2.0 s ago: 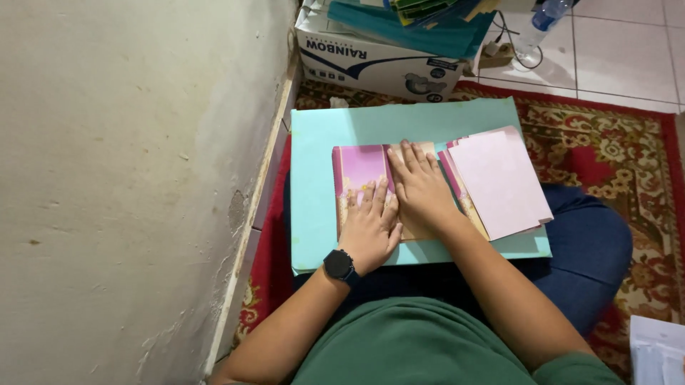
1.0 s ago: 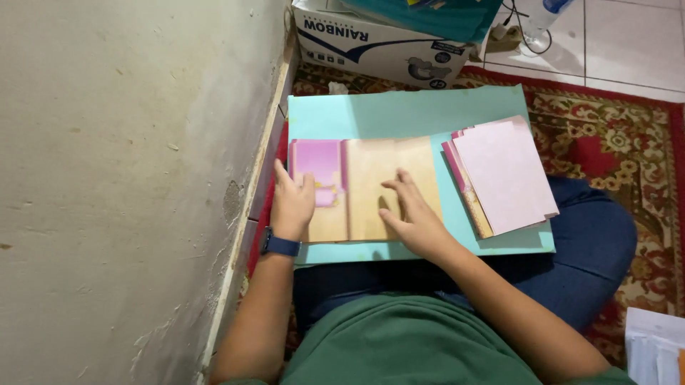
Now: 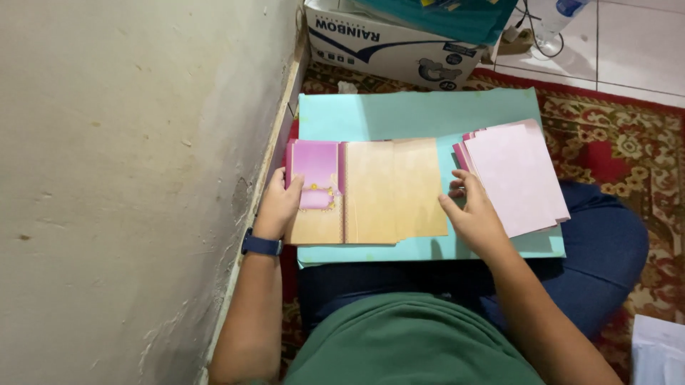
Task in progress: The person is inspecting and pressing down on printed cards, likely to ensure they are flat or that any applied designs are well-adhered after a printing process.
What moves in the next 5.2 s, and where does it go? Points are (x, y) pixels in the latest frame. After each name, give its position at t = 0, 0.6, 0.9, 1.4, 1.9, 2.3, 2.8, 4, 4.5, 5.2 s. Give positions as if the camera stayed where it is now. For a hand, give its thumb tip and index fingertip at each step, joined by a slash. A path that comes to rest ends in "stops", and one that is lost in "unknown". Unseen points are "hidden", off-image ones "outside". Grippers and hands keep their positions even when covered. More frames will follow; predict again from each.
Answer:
stack of pink and gold cards: (342, 192) (337, 192) (368, 204) (334, 195) (416, 186) (418, 192) (413, 187) (392, 186) stops
left hand: (302, 176)/(296, 171) (308, 179)/(292, 165) (328, 185)/(314, 171) (292, 178)/(281, 163) (369, 190)/(340, 173) (369, 192)/(357, 185) (368, 190)/(370, 187) (404, 208)/(393, 173) (403, 209)/(392, 173) (401, 195)/(395, 162)
right hand: (442, 199)/(454, 175) (406, 199)/(399, 188) (432, 204)/(430, 183) (400, 194)/(391, 177) (465, 193)/(470, 170) (453, 194)/(450, 193) (438, 204)/(436, 188) (411, 191)/(396, 159) (402, 190)/(392, 159) (414, 193)/(405, 157)

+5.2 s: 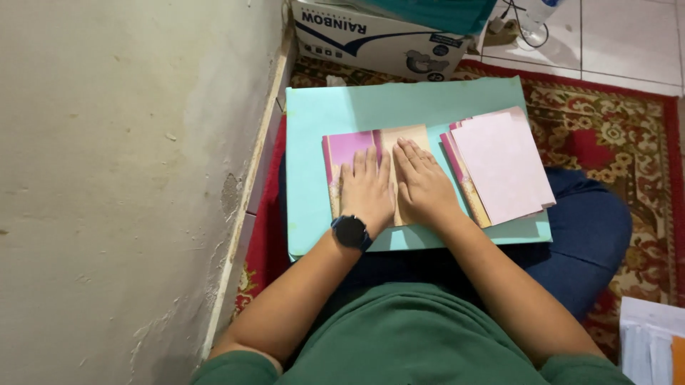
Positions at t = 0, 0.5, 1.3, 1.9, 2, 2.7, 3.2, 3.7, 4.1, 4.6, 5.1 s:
pink and gold folding card: (500, 167) (500, 167) (507, 164) (500, 138) (452, 146) (379, 180) stops
left hand: (392, 184)/(385, 151) (393, 188)/(387, 156) (391, 198)/(389, 165) (327, 182)/(322, 158) (329, 182)/(321, 154) (350, 192)/(337, 157) unknown
right hand: (404, 182)/(395, 146) (404, 184)/(396, 146) (473, 197)/(507, 161) (558, 149)/(552, 137) (511, 155)/(503, 145) (427, 182)/(438, 156) (430, 181)/(442, 157) (426, 180)/(440, 156) (428, 181)/(441, 156) (424, 186)/(442, 152) (393, 202)/(387, 182)

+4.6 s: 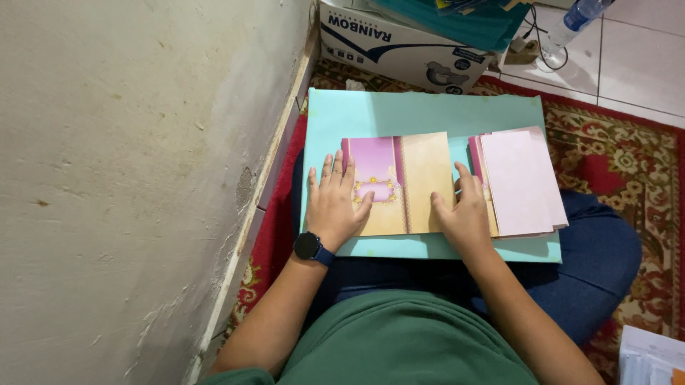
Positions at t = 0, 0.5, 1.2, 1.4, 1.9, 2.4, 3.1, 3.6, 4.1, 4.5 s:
left hand: (370, 193)/(351, 160) (375, 196)/(352, 163) (393, 211)/(384, 176) (393, 211)/(384, 176) (389, 211)/(384, 176) (387, 211)/(385, 175) (406, 204)/(402, 170) (406, 200)/(402, 167) (396, 274)/(413, 212) (393, 239)/(408, 206)
right hand: (436, 195)/(457, 163) (404, 208)/(401, 187) (394, 187)/(392, 154) (394, 196)/(395, 163) (390, 183)/(391, 149) (389, 174)/(394, 140) (415, 185)/(423, 154) (414, 186)/(423, 156) (415, 189)/(421, 160) (562, 208)/(575, 186)

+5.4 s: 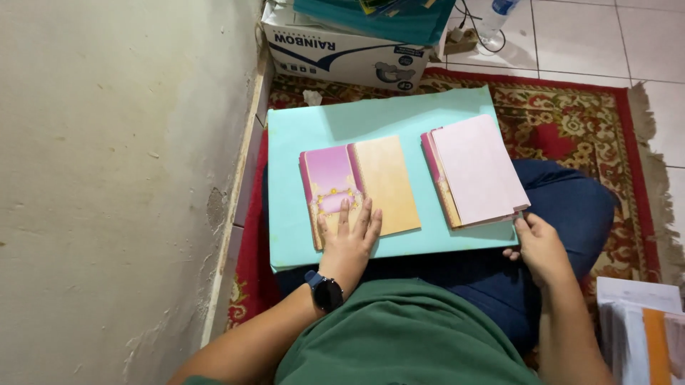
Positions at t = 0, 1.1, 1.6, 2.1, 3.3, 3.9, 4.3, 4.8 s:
pink and gold folding card: (360, 191) (361, 189) (361, 189) (366, 186) (324, 166) hidden hidden hidden
pink and gold folding card: (476, 171) (476, 171) (471, 163) (471, 168) (386, 171) (367, 180) stops
left hand: (367, 242)/(378, 209) (412, 283)/(407, 248) (434, 265)/(423, 262) (352, 197)/(344, 171) (342, 184)/(318, 155) (345, 189)/(324, 160) (351, 192)/(323, 162) (353, 197)/(320, 162)
right hand: (519, 220)/(508, 222) (481, 216)/(487, 203) (450, 197)/(481, 178) (504, 174)/(498, 165) (434, 189)/(440, 164) (414, 197)/(418, 167) (409, 202)/(412, 182) (375, 192)/(363, 156)

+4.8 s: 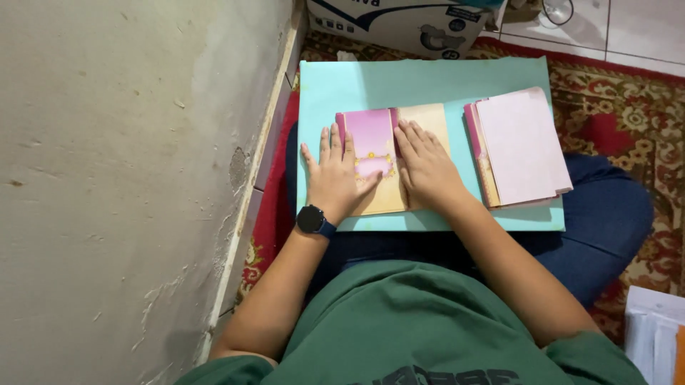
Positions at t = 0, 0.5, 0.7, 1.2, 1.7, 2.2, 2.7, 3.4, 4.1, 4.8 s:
left hand: (381, 173)/(348, 133) (381, 175)/(343, 133) (379, 172)/(342, 132) (380, 175)/(344, 136) (402, 147)/(392, 114) (391, 186)/(395, 152) (404, 187)/(391, 149) (409, 182)/(404, 151) (408, 177)/(402, 141) (400, 185)/(399, 151)
right hand: (404, 169)/(395, 129) (398, 151)/(385, 116) (403, 179)/(393, 145) (398, 161)/(394, 129) (418, 175)/(418, 140) (406, 162)/(409, 132) (411, 166)/(408, 133) (415, 180)/(414, 146) (418, 178)/(417, 143) (481, 190)/(526, 162)

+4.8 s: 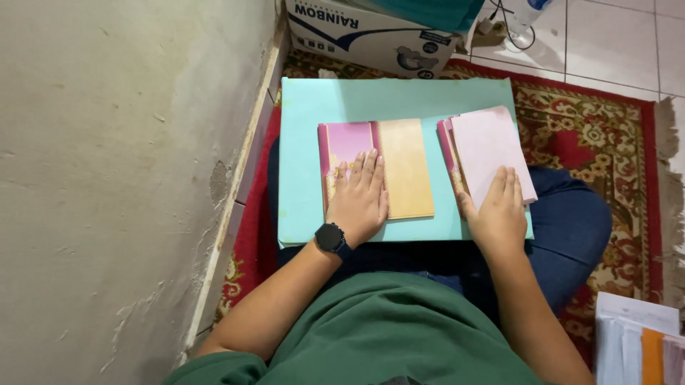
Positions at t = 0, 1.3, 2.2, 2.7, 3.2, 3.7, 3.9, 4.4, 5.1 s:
pink and gold folding card: (488, 158) (383, 168) (379, 170) stops
left hand: (384, 192)/(383, 158) (354, 182)/(349, 158) (371, 190)/(344, 153) (372, 193)/(344, 156) (367, 189)/(363, 160) (369, 191)/(363, 162) (371, 190)/(363, 160) (370, 191)/(363, 162) (386, 191)/(383, 157)
right hand: (461, 197)/(503, 170) (425, 196)/(429, 170) (405, 204)/(409, 184) (385, 183)/(375, 153) (385, 184)/(375, 152) (384, 179)/(376, 148) (385, 174)/(376, 141) (401, 188)/(394, 150) (399, 182)/(392, 146)

